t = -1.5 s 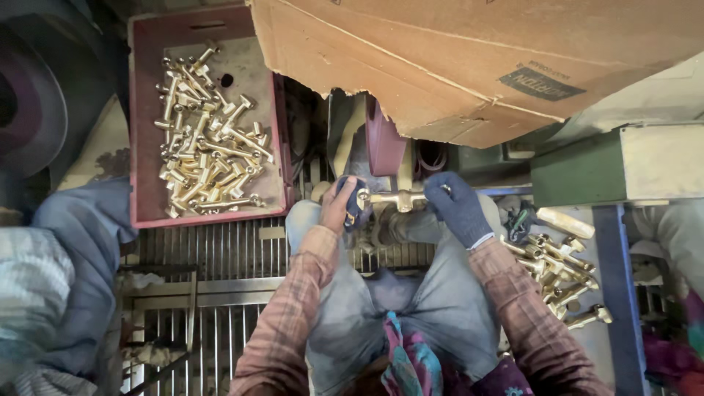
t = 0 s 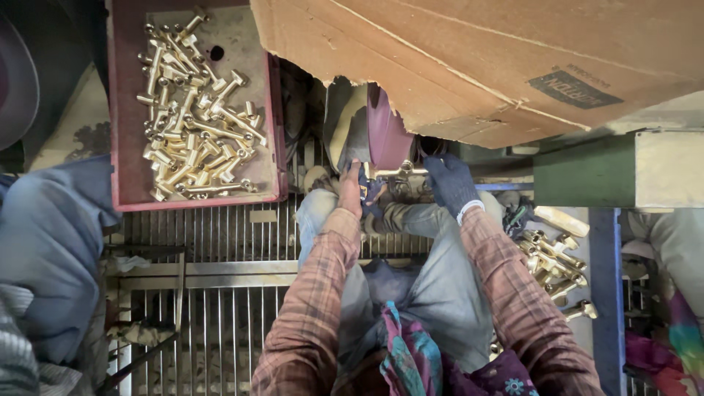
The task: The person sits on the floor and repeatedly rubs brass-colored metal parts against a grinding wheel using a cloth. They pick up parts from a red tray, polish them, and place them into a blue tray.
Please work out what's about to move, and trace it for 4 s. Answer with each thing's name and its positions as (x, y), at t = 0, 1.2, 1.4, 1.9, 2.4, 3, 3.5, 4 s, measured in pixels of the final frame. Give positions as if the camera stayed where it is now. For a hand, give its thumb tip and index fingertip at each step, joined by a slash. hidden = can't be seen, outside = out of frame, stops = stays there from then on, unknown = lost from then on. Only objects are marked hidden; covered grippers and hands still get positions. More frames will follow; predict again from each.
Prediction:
brass T-shaped pipe fitting: (403, 172) (408, 175) (402, 173) (398, 168) (401, 182) (363, 175) (360, 171) (360, 169)
dark blue cloth: (367, 189) (356, 183) (358, 186) (364, 188) (348, 196) (310, 179) (312, 176) (318, 179)
left hand: (355, 160)/(362, 161) (347, 159)/(355, 162) (348, 156)/(356, 157) (351, 161)/(360, 165) (360, 187)/(354, 178) (318, 161)/(318, 161) (311, 151)/(318, 160) (315, 154)/(321, 158)
right hand: (428, 158)/(429, 170) (430, 180)/(440, 162) (426, 176)/(434, 160) (419, 159)/(427, 176) (437, 180)/(425, 176) (403, 178)/(406, 158) (398, 172)/(395, 160) (401, 161)/(399, 157)

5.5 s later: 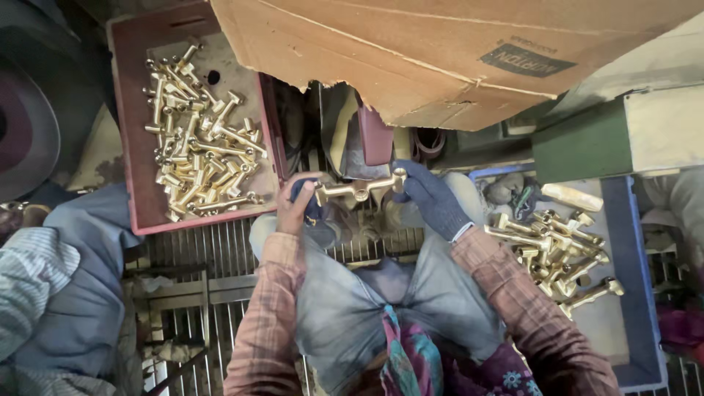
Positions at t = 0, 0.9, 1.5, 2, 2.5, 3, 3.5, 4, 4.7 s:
brass T-shaped pipe fitting: (360, 188) (356, 165) (405, 248) (410, 198) (398, 166) (399, 167) (411, 180) (398, 159) (371, 184)
dark blue cloth: (311, 201) (320, 190) (331, 234) (356, 204) (363, 187) (368, 192) (358, 195) (363, 179) (318, 195)
left hand: (311, 185)/(318, 179) (316, 156)/(328, 160) (319, 219)/(330, 215) (354, 181)/(360, 182) (350, 162)/(351, 161) (355, 168)/(359, 167) (352, 179)/(359, 178) (349, 155)/(361, 158) (335, 194)/(327, 179)
right hand: (409, 185)/(399, 170) (391, 151)/(391, 166) (402, 290)/(394, 250) (436, 205)/(438, 181) (416, 161)/(419, 156) (417, 158)/(419, 163) (431, 181)/(439, 161) (417, 152)/(421, 156) (414, 184)/(409, 160)

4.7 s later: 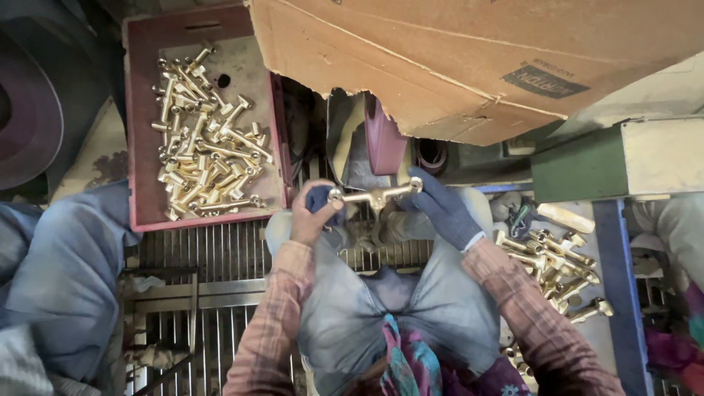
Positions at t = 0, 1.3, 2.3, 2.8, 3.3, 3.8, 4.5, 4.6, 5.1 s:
brass T-shaped pipe fitting: (376, 195) (359, 180) (365, 186) (398, 197) (405, 179) (403, 179) (408, 180) (407, 180) (400, 177)
dark blue cloth: (322, 202) (323, 201) (327, 206) (350, 206) (369, 195) (371, 195) (363, 191) stops
left hand: (340, 202)/(332, 188) (321, 160)/(322, 179) (334, 177)/(338, 181) (342, 184)/(348, 188) (356, 165)/(355, 163) (356, 169)/(359, 170) (350, 165)/(359, 169) (352, 164)/(360, 165) (354, 164)/(366, 172)
right hand: (419, 197)/(414, 174) (397, 167)/(392, 182) (402, 164)/(401, 179) (432, 193)/(427, 192) (430, 169)/(429, 166) (426, 162)/(426, 173) (432, 183)/(439, 164) (430, 177)/(435, 164) (418, 159)/(421, 176)

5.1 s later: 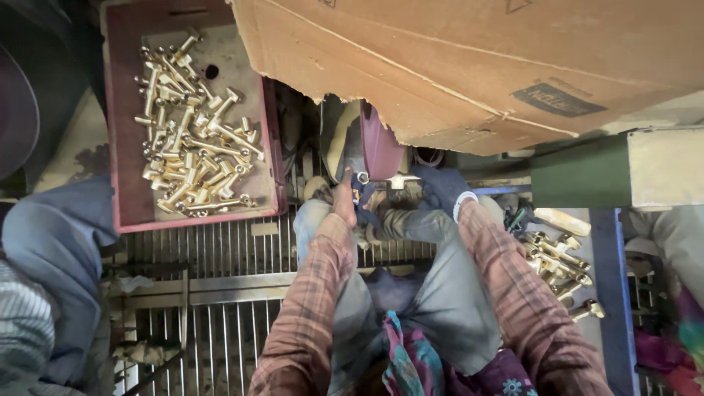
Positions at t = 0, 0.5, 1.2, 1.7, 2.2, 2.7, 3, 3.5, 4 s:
brass T-shaped pipe fitting: (396, 178) (373, 193) (354, 181) (357, 190) (359, 184) (282, 168) (244, 142) stops
brass T-shaped pipe fitting: hidden hidden hidden hidden hidden hidden hidden (575, 340) (640, 335)
dark blue cloth: (362, 195) (317, 206) (317, 197) (313, 203) (316, 193) (261, 170) (260, 201) (310, 248) (330, 238)
left hand: (349, 168)/(361, 175) (335, 204)/(327, 192) (321, 168)/(322, 177) (321, 185)/(316, 180) (325, 179)/(322, 179) (285, 176)/(264, 163) (280, 197)/(257, 192) (323, 241)/(306, 239) (344, 232)/(331, 219)
right hand: (415, 165)/(419, 181) (418, 204)/(410, 184) (397, 174)/(390, 176) (404, 188)/(396, 195) (404, 181)/(394, 176) (409, 212)/(399, 220) (545, 259)/(534, 257) (528, 343)/(533, 334) (620, 333)/(641, 323)

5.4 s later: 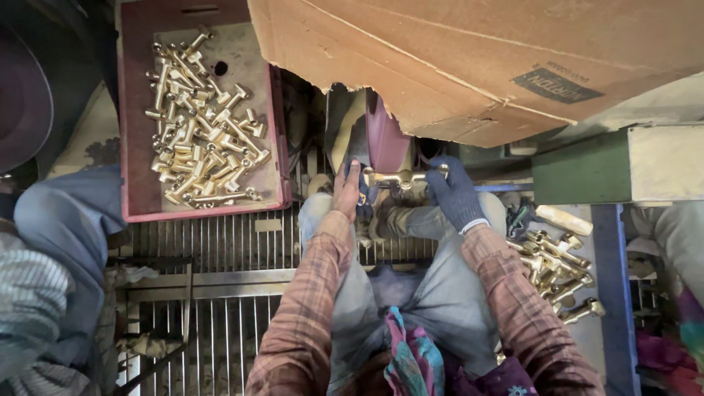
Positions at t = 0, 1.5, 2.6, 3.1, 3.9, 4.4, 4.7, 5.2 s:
brass T-shaped pipe fitting: (405, 177) (403, 173) (407, 173) (403, 176) (364, 180) (361, 177) stops
dark blue cloth: (362, 189) (369, 191) (367, 189) (365, 193) (311, 182) (315, 182) stops
left hand: (354, 163)/(349, 163) (362, 171)/(367, 172) (355, 162)/(355, 160) (361, 166)/(368, 179) (315, 166)/(320, 166) (313, 160)/(322, 166) (316, 163)/(324, 168) (320, 172)/(320, 166)
right hand: (431, 176)/(434, 163) (425, 161)/(426, 171) (429, 169)/(430, 165) (424, 163)/(425, 175) (402, 182)/(407, 160) (397, 176)/(396, 164) (401, 173)/(397, 164) (404, 167)/(397, 164)

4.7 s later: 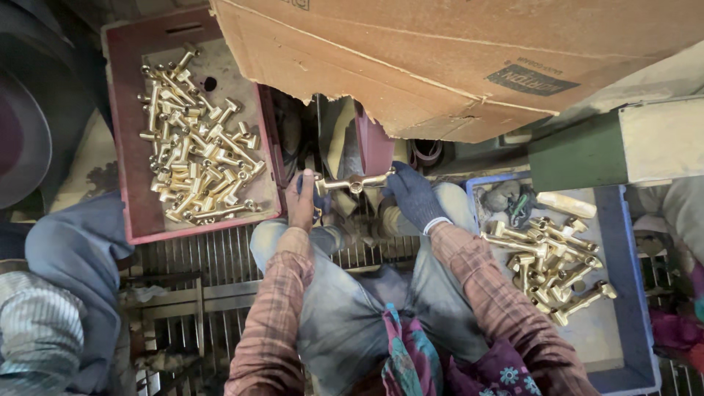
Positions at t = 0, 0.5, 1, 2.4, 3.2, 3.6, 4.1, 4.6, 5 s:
brass T-shaped pipe fitting: (355, 183) (355, 178) (358, 174) (354, 178) (372, 207) (393, 190) (394, 176) stops
dark blue cloth: (311, 192) (313, 193) (320, 197) (312, 190) (329, 227) (348, 199) (358, 193) (361, 195) (364, 194)
left hand: (308, 172)/(317, 177) (313, 181)/(313, 174) (318, 175)/(320, 180) (321, 174)/(322, 169) (327, 206)/(334, 205) (336, 178)/(345, 179) (344, 166)/(345, 163) (346, 166)/(352, 165) (350, 171)/(354, 169)
right hand: (392, 175)/(389, 166) (395, 169)/(389, 166) (398, 158)/(392, 168) (396, 171)/(391, 165) (402, 198)/(403, 199) (418, 191)/(419, 176) (415, 173)/(420, 160) (415, 163)/(414, 166) (412, 160)/(419, 174)

